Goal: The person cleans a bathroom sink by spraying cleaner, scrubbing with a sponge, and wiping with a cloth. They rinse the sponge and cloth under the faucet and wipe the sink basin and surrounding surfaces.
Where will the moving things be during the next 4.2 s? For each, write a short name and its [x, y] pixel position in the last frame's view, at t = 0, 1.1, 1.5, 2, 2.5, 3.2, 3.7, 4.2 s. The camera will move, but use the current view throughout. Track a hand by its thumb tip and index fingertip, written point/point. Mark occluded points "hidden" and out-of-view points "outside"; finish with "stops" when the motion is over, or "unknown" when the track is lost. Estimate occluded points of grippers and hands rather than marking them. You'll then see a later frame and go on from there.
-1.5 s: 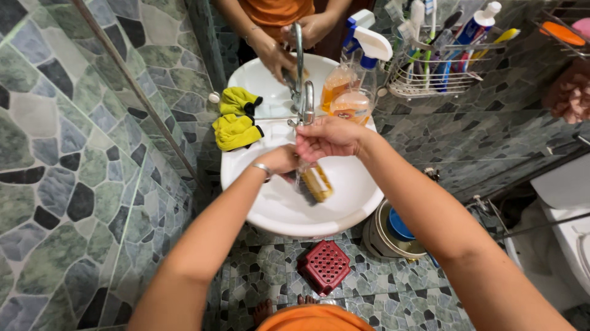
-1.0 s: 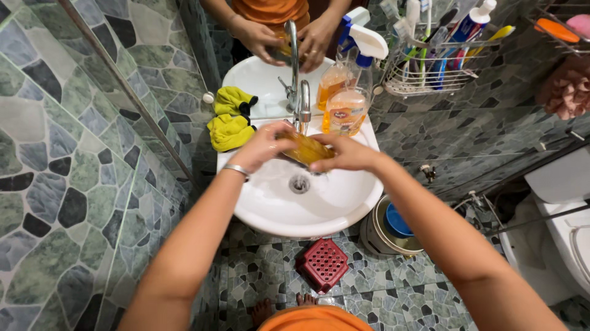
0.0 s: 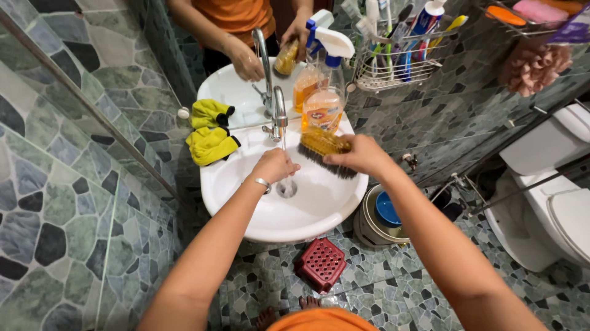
amber-handled scrub brush: [327, 151] [330, 160] [312, 170] [304, 163] [314, 172] [373, 145] [410, 148] [413, 223]
spray bottle of orange cleaner: [325, 97] [325, 97] [325, 97] [325, 97] [325, 97] [332, 87] [372, 113] [384, 219]
left hand: [296, 167]/[289, 172] [276, 133]/[276, 129] [277, 170]/[278, 169] [278, 167]/[278, 163] [284, 168]/[284, 162] [347, 82]/[318, 64] [382, 95]/[358, 83] [394, 219]/[387, 201]
right hand: [327, 166]/[339, 151] [332, 163]/[338, 153] [311, 180]/[323, 162] [303, 184]/[319, 165] [315, 183]/[328, 167] [392, 143]/[382, 146] [433, 152]/[415, 153] [425, 233]/[415, 231]

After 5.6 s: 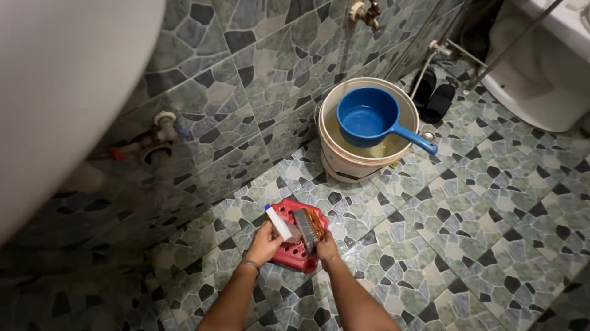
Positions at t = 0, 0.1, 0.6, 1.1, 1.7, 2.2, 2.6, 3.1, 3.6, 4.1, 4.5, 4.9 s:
spray bottle of orange cleaner: [287, 230] [287, 230] [277, 240] stops
left hand: [285, 236]/[284, 220] [286, 237]/[282, 219] [290, 256]/[291, 243] unknown
right hand: [313, 236]/[321, 223] [313, 240]/[322, 223] [332, 205]/[326, 201] unknown

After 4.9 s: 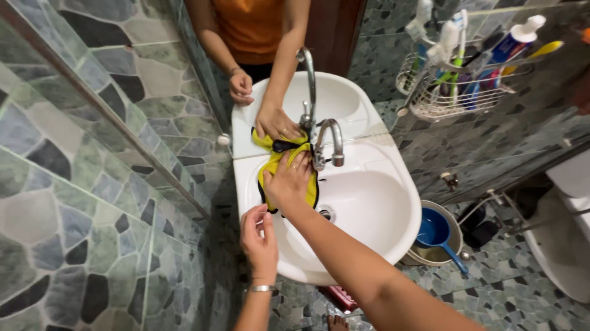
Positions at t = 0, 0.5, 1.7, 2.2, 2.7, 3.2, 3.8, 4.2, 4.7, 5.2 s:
yellow cloth with black trim: [289, 177] [252, 191] [255, 186] [258, 183] [291, 182] [286, 181] [279, 185] [273, 186] [261, 221] [340, 270]
left hand: [268, 214]/[265, 207] [239, 230]/[224, 219] [209, 221]/[202, 207] [210, 229]/[204, 216] [238, 213]/[232, 203] [244, 210]/[237, 202] [246, 209]/[237, 202] [235, 216]/[227, 208] [195, 239]/[187, 229] [221, 224]/[215, 212]
right hand: [266, 171]/[289, 151] [237, 213]/[233, 187] [230, 197]/[234, 178] [233, 192]/[230, 172] [276, 168]/[294, 156] [274, 172]/[297, 155] [264, 170]/[283, 158] [255, 177]/[272, 159] [245, 232]/[241, 206] [338, 285]/[331, 267]

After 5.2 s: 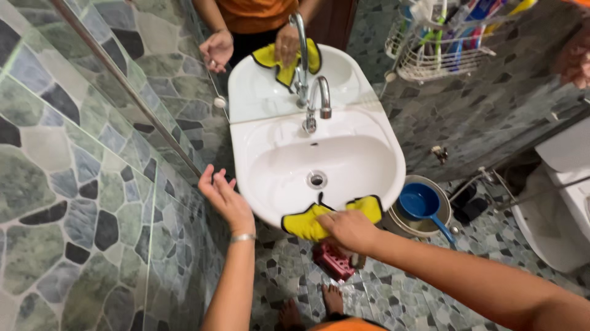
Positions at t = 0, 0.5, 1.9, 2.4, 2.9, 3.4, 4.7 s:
yellow cloth with black trim: [327, 219] [258, 182] [376, 168] [284, 200] [332, 182] [282, 209] [371, 139]
left hand: [217, 177]/[212, 168] [187, 188]/[185, 180] [305, 181]/[301, 172] [253, 184]/[246, 171] [265, 179]/[256, 169] [248, 188]/[242, 173] [279, 176]/[267, 169]
right hand: [327, 235]/[320, 220] [232, 181]/[267, 165] [373, 186]/[375, 177] [262, 209]/[254, 204] [316, 193]/[312, 174] [262, 204]/[265, 198] [365, 143]/[356, 125]

